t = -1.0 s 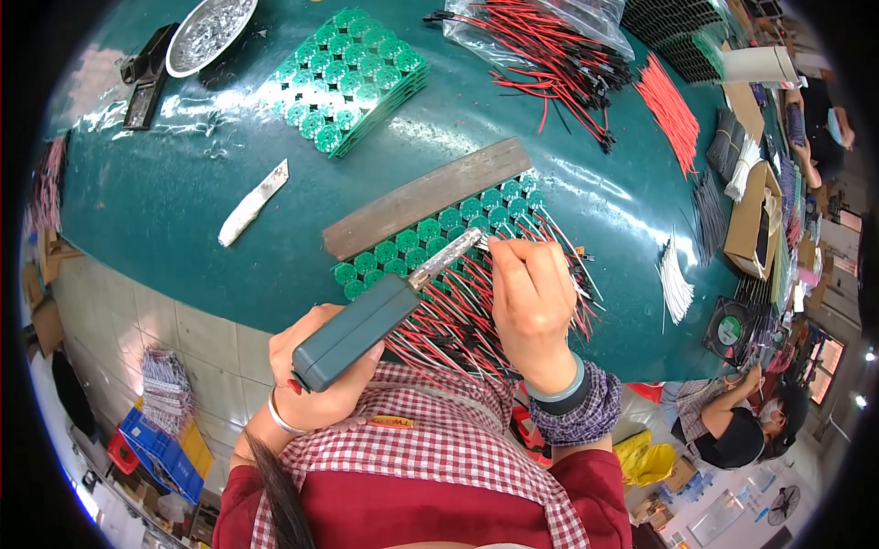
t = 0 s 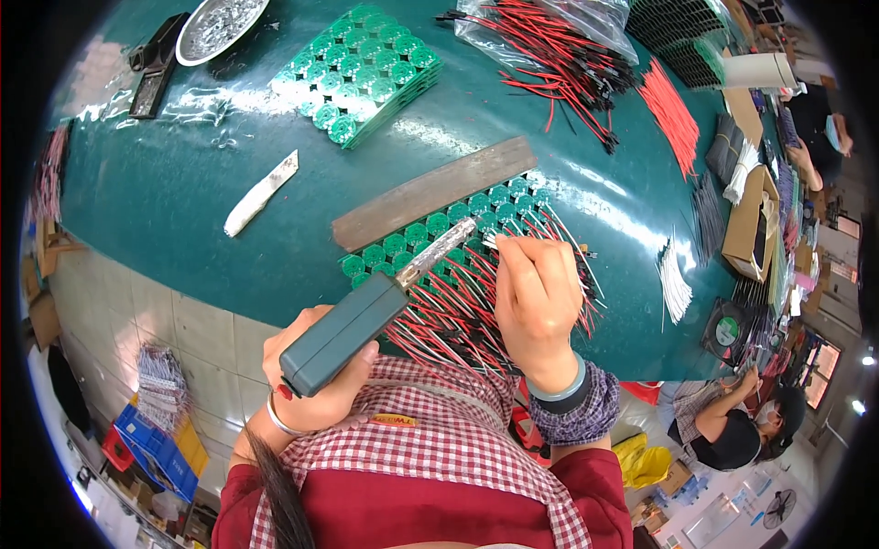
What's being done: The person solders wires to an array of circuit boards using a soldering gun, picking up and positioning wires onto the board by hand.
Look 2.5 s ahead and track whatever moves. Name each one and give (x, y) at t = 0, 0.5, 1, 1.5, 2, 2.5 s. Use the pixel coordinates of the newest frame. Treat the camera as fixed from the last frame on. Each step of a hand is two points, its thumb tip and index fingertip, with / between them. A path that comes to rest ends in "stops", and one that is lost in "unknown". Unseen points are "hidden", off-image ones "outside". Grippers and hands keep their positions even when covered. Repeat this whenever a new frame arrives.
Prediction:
dark green soldering gun: (357, 321) (361, 327) (358, 329) (345, 332) (343, 339) (345, 343)
small bunch of white wires: (492, 243) (476, 250) (474, 250) (475, 252) (454, 259) (453, 259)
left hand: (369, 347)/(355, 319) (364, 354)/(356, 328) (363, 356)/(353, 338) (357, 357)/(343, 331) (350, 361)/(337, 338) (351, 365)/(337, 349)
right hand: (506, 258)/(506, 235) (490, 264)/(487, 242) (491, 270)/(486, 243) (494, 274)/(488, 245) (471, 278)/(465, 252) (472, 281)/(463, 252)

